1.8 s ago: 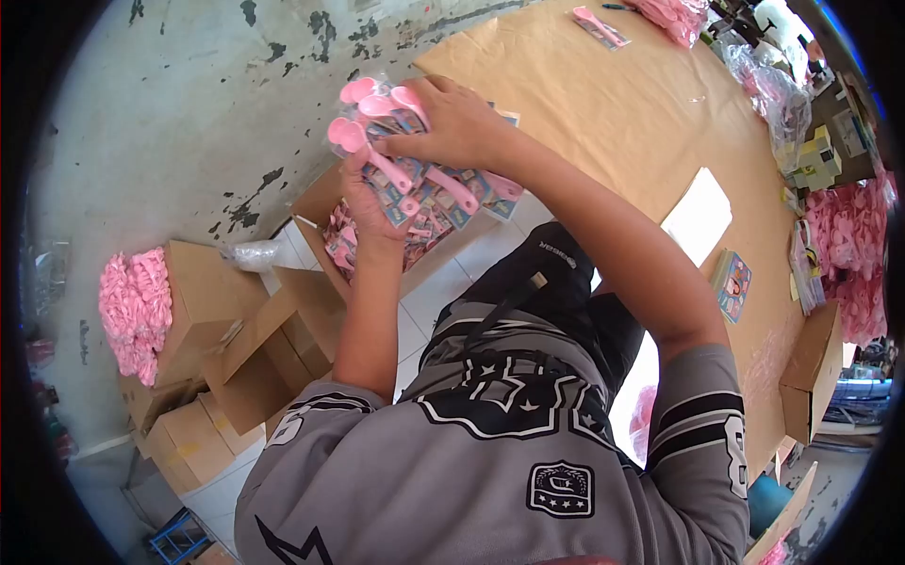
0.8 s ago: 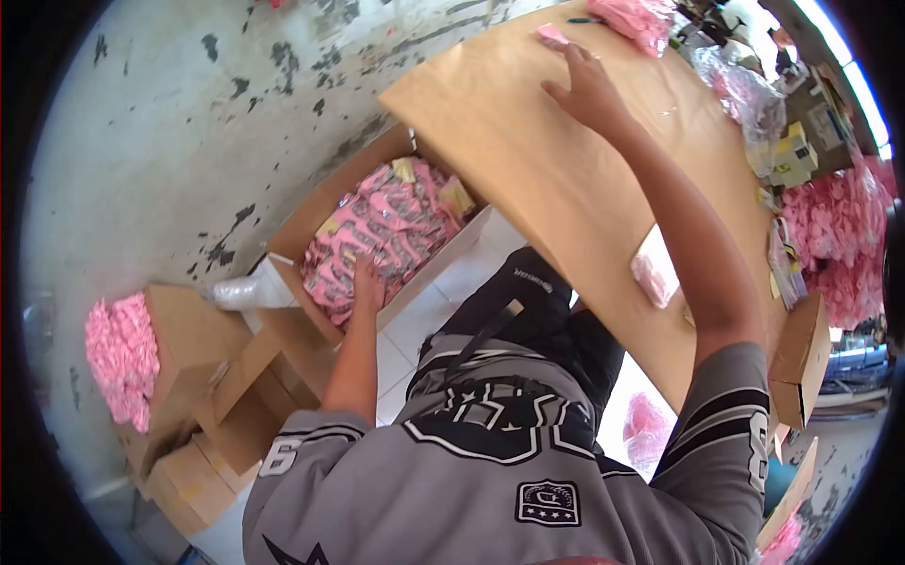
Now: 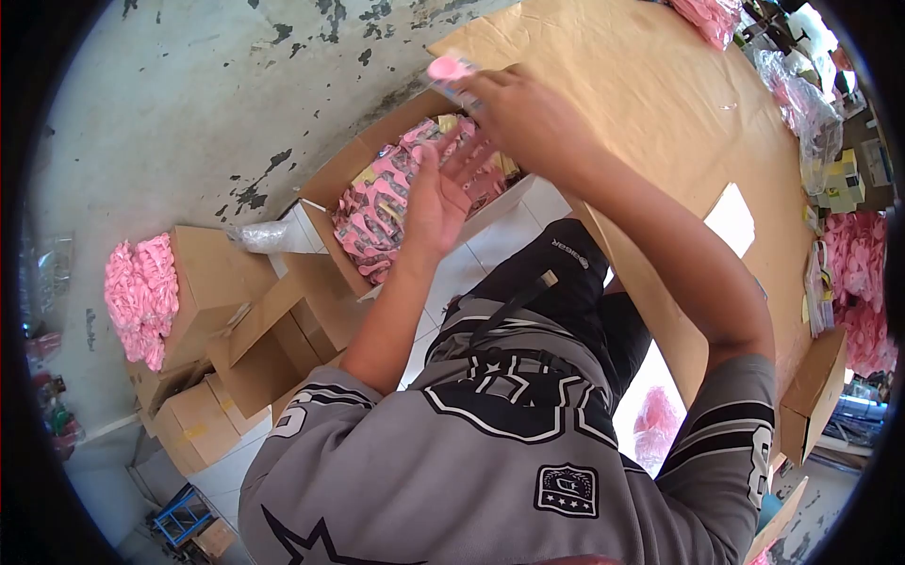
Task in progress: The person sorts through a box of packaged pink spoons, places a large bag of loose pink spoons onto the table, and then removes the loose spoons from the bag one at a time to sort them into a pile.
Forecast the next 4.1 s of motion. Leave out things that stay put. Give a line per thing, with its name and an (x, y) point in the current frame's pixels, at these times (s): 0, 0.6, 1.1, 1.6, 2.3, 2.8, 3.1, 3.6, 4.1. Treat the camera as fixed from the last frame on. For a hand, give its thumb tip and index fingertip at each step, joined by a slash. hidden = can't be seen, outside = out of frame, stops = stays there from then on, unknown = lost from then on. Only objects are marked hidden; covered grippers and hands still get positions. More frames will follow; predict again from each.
packaged pink spoon: (458, 81) (394, 189) hidden hidden hidden hidden hidden hidden hidden
large bag of loose pink spoons: (710, 17) (710, 17) (710, 17) (710, 17) (710, 17) (717, 5) outside (701, 4) (680, 109)
left hand: (423, 144)/(463, 132) (407, 186)/(394, 185) (455, 242)/(450, 233) (384, 59)/(387, 57) outside outside outside outside (675, 138)/(681, 123)
right hand: (484, 112)/(463, 88) (615, 116)/(605, 103) (823, 280)/(818, 267) (778, 329)/(791, 307) (762, 333)/(777, 311) (761, 333)/(776, 310) (763, 334)/(777, 313) (765, 335)/(778, 314) (785, 316)/(790, 300)

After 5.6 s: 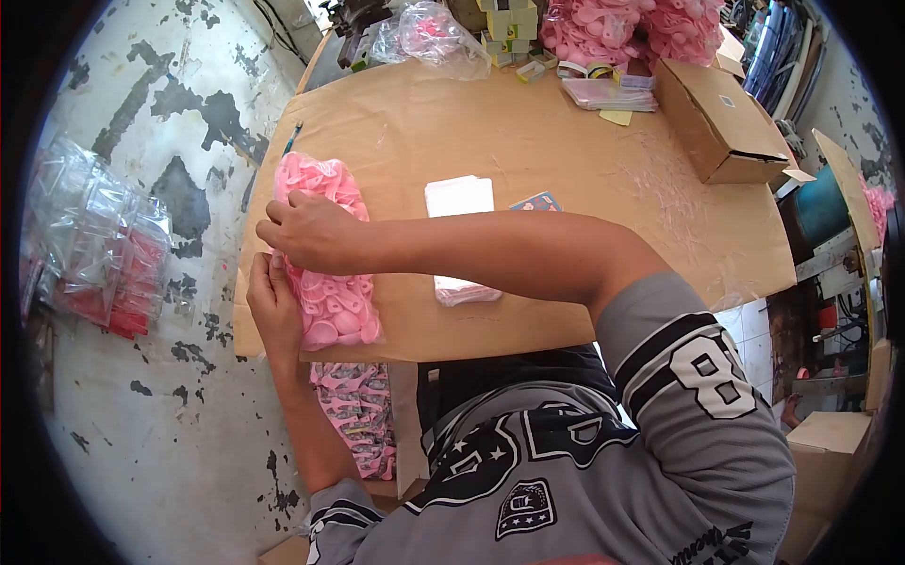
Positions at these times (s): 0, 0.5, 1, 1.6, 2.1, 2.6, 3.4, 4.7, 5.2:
large bag of loose pink spoons: (325, 261) (320, 261) (319, 254) (318, 255) (316, 253) (317, 254) (320, 245) (302, 230) (308, 224)
left hand: (273, 254)/(280, 273) (270, 245)/(276, 271) (279, 247)/(271, 275) (288, 251)/(274, 266) (286, 257)/(275, 234) (291, 256)/(295, 249) (299, 282)/(302, 283) (252, 246)/(253, 232) (259, 243)/(259, 226)
right hand: (284, 249)/(279, 234) (283, 234)/(273, 216) (281, 238)/(275, 212) (289, 223)/(292, 213) (288, 206)/(287, 200) (282, 198)/(282, 194) (282, 159)/(283, 158) (361, 256)/(351, 199) (392, 144)/(391, 123)

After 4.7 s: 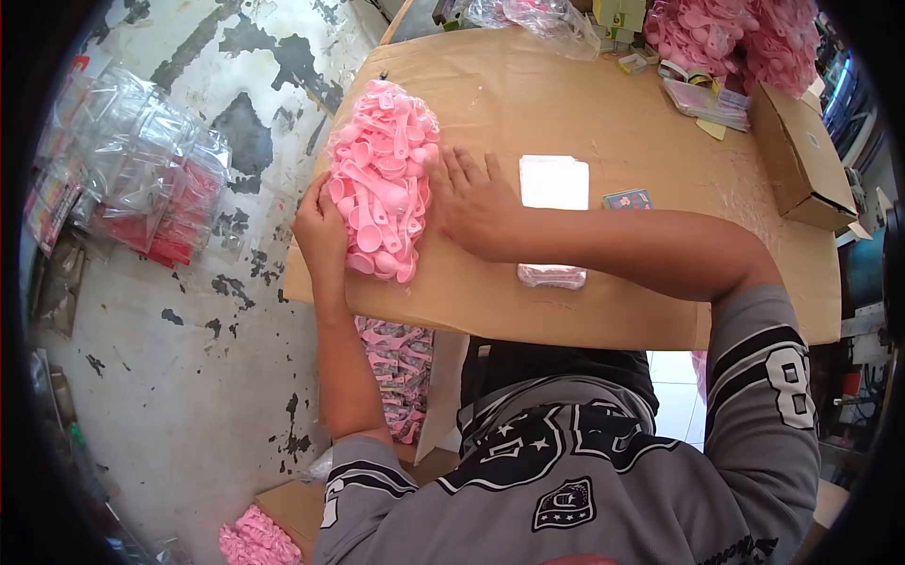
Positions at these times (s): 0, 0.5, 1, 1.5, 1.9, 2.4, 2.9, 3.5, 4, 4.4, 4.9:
left hand: (323, 189)/(325, 174) (332, 187)/(333, 170) (331, 181)/(334, 167) (330, 184)/(333, 170) (330, 181)/(332, 169) (330, 182)/(332, 168) (321, 182)/(311, 165) (468, 261)/(474, 246) (467, 258)/(476, 243) (741, 250)/(706, 157) (777, 367)/(771, 303)
right hand: (441, 217)/(439, 157) (486, 108)/(485, 87) (673, 145)/(691, 141) (636, 183)/(608, 169) (729, 154)/(724, 134) (709, 222)/(695, 205) (597, 265)/(588, 250) (580, 343)/(557, 313) (746, 267)/(756, 247) (805, 144)/(752, 126) unknown

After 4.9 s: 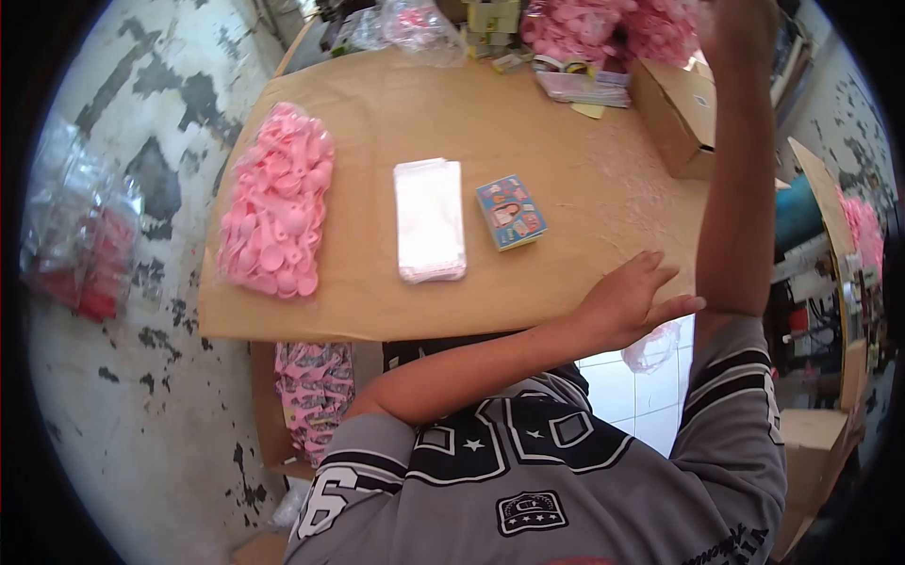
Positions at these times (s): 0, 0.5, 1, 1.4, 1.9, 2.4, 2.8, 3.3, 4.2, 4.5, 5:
large bag of loose pink spoons: (277, 201) (277, 201) (276, 206) (284, 235) (280, 235) (286, 226) (299, 215) (310, 217) (313, 229) (313, 229) (317, 217)
crumpled clear plastic bag: (417, 30) (417, 30) (417, 30) (417, 30) (417, 30) (417, 30) (417, 30) (417, 30) (417, 30) (391, 22) (396, 19)
left hand: (689, 310)/(669, 254) (476, 261)/(481, 228) (289, 203)/(272, 192) (263, 262)/(257, 246) (310, 231)/(292, 218) (340, 257)/(329, 256) (356, 213)/(341, 185) (280, 276)/(244, 265) (286, 344)/(250, 329) (286, 307)/(243, 285) (288, 287)/(259, 269)

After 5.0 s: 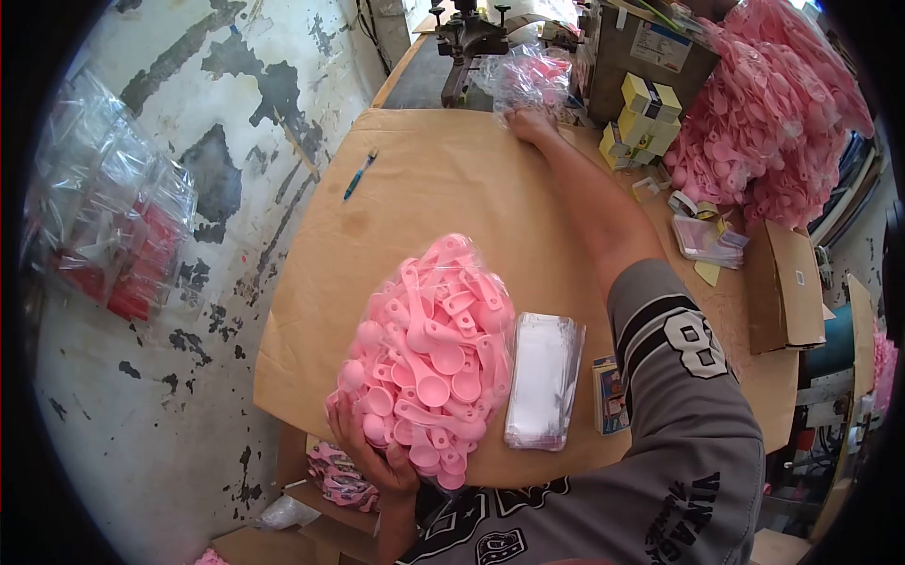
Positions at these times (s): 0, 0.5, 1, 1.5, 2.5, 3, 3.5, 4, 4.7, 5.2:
large bag of loose pink spoons: (428, 360) (420, 367) (420, 376) (434, 358) (434, 348) stops
crumpled clear plastic bag: (529, 81) (526, 92) (539, 106) stops
pink spoon: hidden hidden hidden (477, 308) (594, 214) (594, 214) (594, 214) hidden hidden hidden
pair of pink spoons: hidden hidden hidden hidden (448, 313) (528, 221) (516, 212) stops
pink spoon: hidden hidden hidden hidden hidden hidden (448, 313) (482, 271) (557, 250) (601, 238)
left hand: (393, 440)/(354, 404) (386, 438)/(351, 399) (403, 436)/(364, 404) (404, 416)/(365, 383) (401, 413)/(372, 381) (400, 414)/(372, 381) (399, 412)/(372, 379) (403, 411)/(374, 381) stops
right hand: (503, 109)/(515, 102) (546, 134)/(528, 110) (444, 345)/(423, 309) (462, 321)/(470, 295) (473, 320)/(450, 314) (554, 255)/(533, 242) (477, 310)/(455, 304) (504, 268)/(484, 246) (520, 284)/(494, 253) (496, 317)/(475, 311)

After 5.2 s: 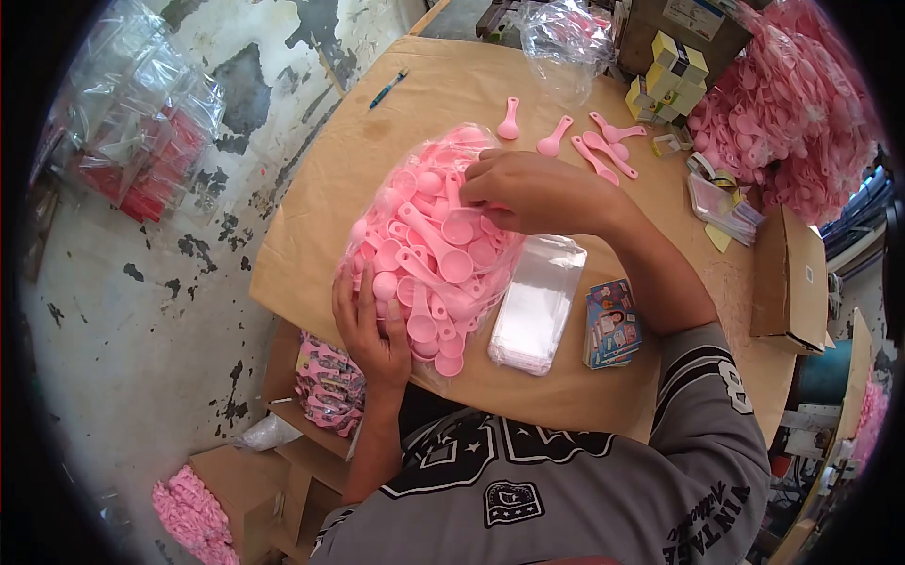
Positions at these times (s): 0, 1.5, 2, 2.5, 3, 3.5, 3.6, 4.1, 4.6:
pink spoon: (474, 198) (585, 140) (585, 140) (585, 140) (585, 140) (585, 140) (585, 140) (585, 140) hidden
pair of pink spoons: hidden (465, 199) (499, 140) (556, 108) (556, 108) (556, 108) (556, 108) (556, 108) hidden
pink spoon: hidden hidden hidden hidden (501, 187) (561, 178) (572, 177) (625, 171) (625, 171)
pink spoon: hidden hidden hidden hidden hidden hidden hidden (468, 209) (548, 103)
right hand: (498, 215)/(478, 206) (498, 201)/(467, 190) (518, 149)/(512, 135) (489, 224)/(466, 189) (496, 210)/(500, 200) (552, 129)/(538, 100) (520, 186)/(487, 164) (493, 220)/(460, 214) (540, 116)/(540, 94)

